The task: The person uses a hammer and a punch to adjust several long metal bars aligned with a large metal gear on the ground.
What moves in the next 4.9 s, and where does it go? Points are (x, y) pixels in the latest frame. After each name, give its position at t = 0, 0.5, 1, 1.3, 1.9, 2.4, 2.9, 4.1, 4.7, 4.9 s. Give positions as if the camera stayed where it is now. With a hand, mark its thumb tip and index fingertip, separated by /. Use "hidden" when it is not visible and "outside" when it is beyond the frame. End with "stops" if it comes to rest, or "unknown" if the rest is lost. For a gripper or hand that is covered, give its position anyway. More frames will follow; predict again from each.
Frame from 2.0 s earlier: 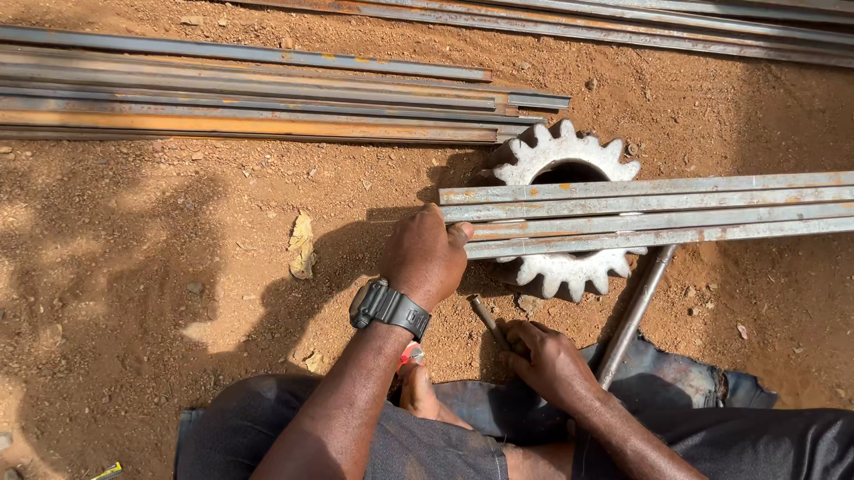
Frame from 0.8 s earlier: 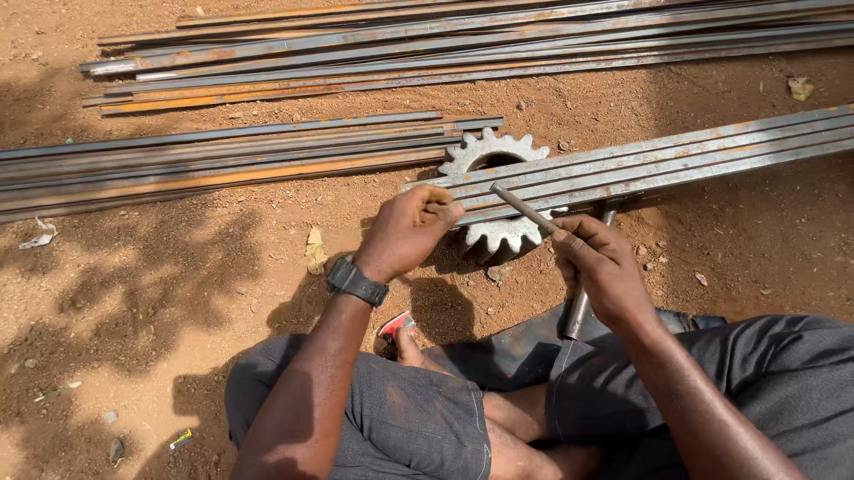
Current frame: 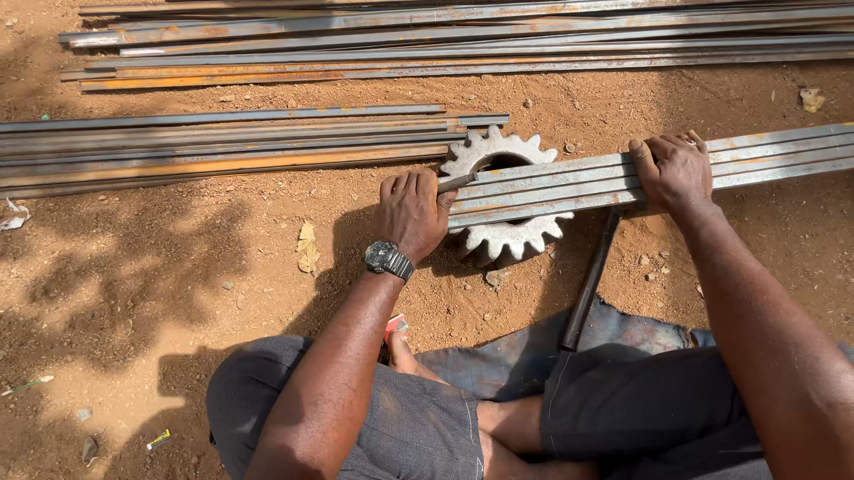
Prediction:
bundle of four gray metal bars: (627, 179) (614, 177) (650, 167) stops
slim steel punch: (447, 185) (429, 172) (372, 126) (381, 152) (424, 130) (430, 131) (431, 133) (452, 135) (457, 144) (462, 151)
metal-handled hammer: (595, 269) (595, 269) (595, 269) (624, 280) (668, 333) (543, 322) (544, 318) (624, 264) (583, 281) (644, 234)
left hand: (451, 188)/(431, 186) (436, 178)/(417, 176) (388, 153)/(390, 143) (402, 163)/(398, 150) (445, 147)/(432, 141) (447, 150)/(438, 140) (450, 150)/(440, 140) (461, 155)/(451, 141) (464, 161)/(456, 146) (464, 163)/(460, 151)
right hand: (631, 141)/(643, 142) (625, 145)/(635, 164) (637, 235)/(668, 232) (611, 252)/(615, 267) (658, 335)/(656, 307) (539, 348)/(544, 361) (552, 346)/(521, 334) (617, 297)/(607, 257) (583, 304)/(582, 274) (644, 274)/(666, 196)

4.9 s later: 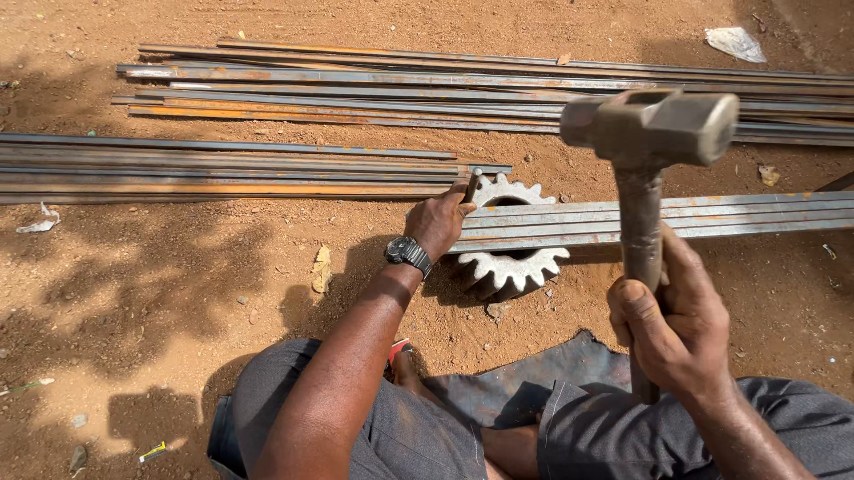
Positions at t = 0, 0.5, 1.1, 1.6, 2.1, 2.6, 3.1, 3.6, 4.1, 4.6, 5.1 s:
slim steel punch: (470, 192) (473, 192) (460, 179) (463, 180) (462, 183) (478, 199) (471, 191) (456, 187) (453, 186) (457, 190) (470, 205)
metal-handled hammer: (642, 233) (578, 247) (560, 339) (558, 337) (555, 338) (696, 237) (590, 253) (573, 331) (564, 330) (564, 331) (600, 287)
left hand: (470, 203)/(467, 193) (463, 203)/(469, 186) (474, 200)/(466, 192) (476, 200)/(466, 193) (476, 201)/(465, 195) (478, 214)/(477, 199) (471, 207)/(469, 197) (466, 207)/(455, 202) (465, 204)/(454, 199) (469, 209)/(455, 205) (466, 218)/(468, 203)
right hand: (637, 288)/(652, 226) (564, 260)/(571, 231) (551, 349)/(560, 367) (549, 351)/(556, 367) (548, 351)/(556, 369) (671, 297)/(648, 295) (596, 261)/(592, 293) (556, 339)/(566, 356) (551, 342)/(555, 357) (550, 342)/(555, 358) (588, 305)/(591, 326)

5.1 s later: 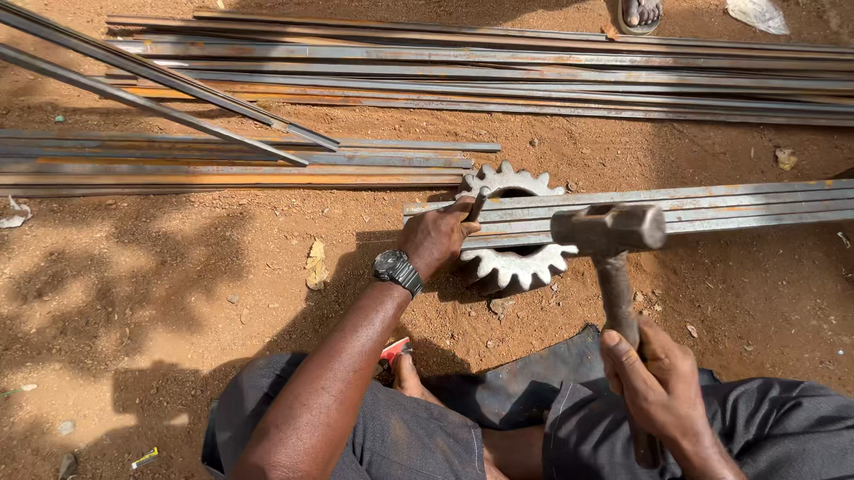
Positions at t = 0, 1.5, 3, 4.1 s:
metal-handled hammer: (622, 313) (588, 338) (586, 336) (588, 257)
right hand: (609, 334)/(609, 353) (576, 337)/(581, 359) (576, 349)/(581, 354) (584, 260)/(603, 267)

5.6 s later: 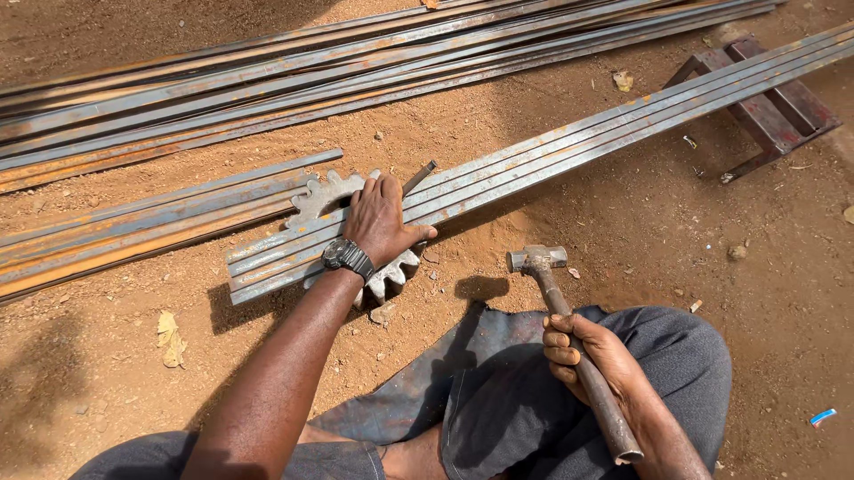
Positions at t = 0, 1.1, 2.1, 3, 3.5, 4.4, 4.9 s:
bundle of four gray metal bars: (554, 151) (411, 201) (494, 189) (487, 183) (438, 206) (462, 180) (462, 180)
slim steel punch: (411, 184) (358, 225) (399, 156) (388, 190) (387, 194) (400, 151) (419, 159)
metal-handled hammer: (571, 336) (556, 283) (579, 325) (575, 328) (577, 322) (583, 316) (567, 306)
left hand: (437, 237)/(399, 193) (368, 262)/(336, 230) (420, 168)/(410, 165) (414, 239)/(377, 189) (409, 253)/(373, 208) (419, 168)/(406, 164) (424, 184)/(414, 174)
right hand: (560, 320)/(552, 324) (567, 299)/(553, 310) (564, 314)/(555, 318) (570, 321)/(560, 323) (572, 310)/(561, 313) (574, 311)/(562, 314) (559, 309)/(559, 321)

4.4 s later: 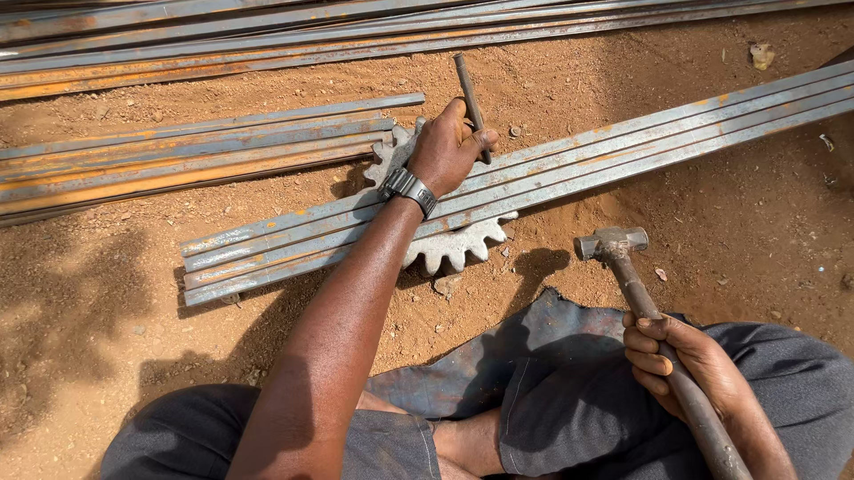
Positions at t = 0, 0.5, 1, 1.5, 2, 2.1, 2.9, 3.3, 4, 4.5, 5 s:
slim steel punch: (472, 109) (492, 121) (498, 129) (485, 113) (491, 119) (492, 119) (506, 136) (512, 130) (507, 120) (522, 137) (512, 146)
metal-handled hammer: (657, 331) (641, 319) outside (637, 303) (617, 300) (619, 299) outside (647, 198) (630, 302) (627, 302) outside
left hand: (493, 132)/(477, 126) (493, 151)/(483, 137) (486, 152)/(492, 116) (504, 144)/(487, 140) (507, 150)/(495, 143) (506, 152)/(495, 143) (510, 161)/(504, 140) (513, 151)/(495, 151) (516, 159)/(498, 153) (515, 172)/(510, 150) (515, 168)/(508, 144)
right hand: (647, 324)/(629, 324) (631, 321)/(626, 332) (842, 209)/(814, 206) (627, 299)/(624, 325) (608, 295)/(605, 319) (611, 294)/(607, 319) outside/(848, 297) (623, 210)/(629, 243) (625, 296)/(617, 323) (619, 301)/(614, 325) outside/(852, 267)

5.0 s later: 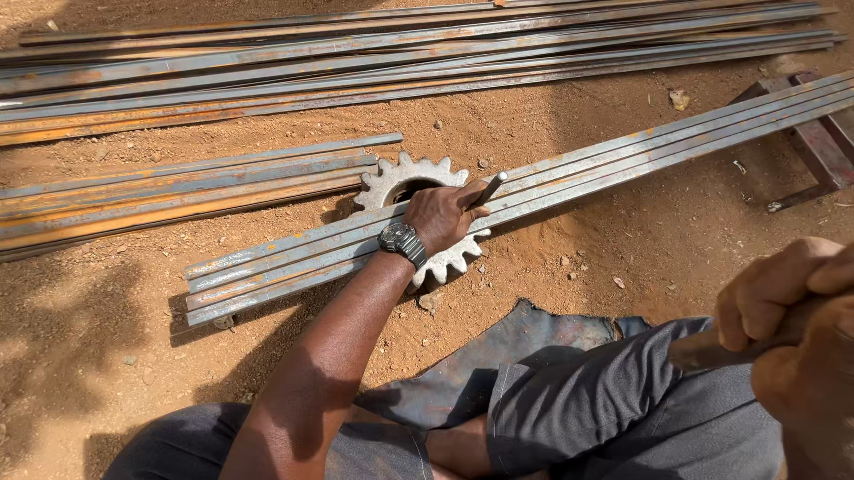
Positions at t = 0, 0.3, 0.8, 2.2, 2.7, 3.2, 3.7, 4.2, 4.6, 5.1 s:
bundle of four gray metal bars: (547, 184) (547, 184) (547, 184) (547, 184) (547, 184) (547, 184) (567, 181) (598, 181) (616, 157) (571, 166)
slim steel punch: (486, 193) (486, 194) (475, 174) (487, 181) (500, 207) (489, 197) (493, 204) (541, 175) (533, 157) (533, 160)
metal-handled hammer: (801, 324) (597, 283) (591, 327) (574, 317) (581, 320) (777, 214) (629, 300) (602, 305) (602, 296) (596, 297)
left hand: (489, 212)/(482, 192) (484, 211)/(475, 196) (489, 204)/(474, 196) (492, 211)/(475, 205) (488, 226)/(493, 201) (489, 216)/(486, 195) (488, 216)/(485, 202) (537, 220)/(515, 165) (532, 211)/(513, 163) (527, 211)/(507, 167)
right hand: (770, 293)/(743, 271) (582, 294)/(586, 318) (591, 321)/(587, 345) (576, 320)/(574, 348) (576, 328)/(577, 351) (695, 287)/(687, 296) (618, 291)/(622, 302) (591, 281)/(591, 286) (594, 278)/(595, 281) (585, 278)/(587, 281)

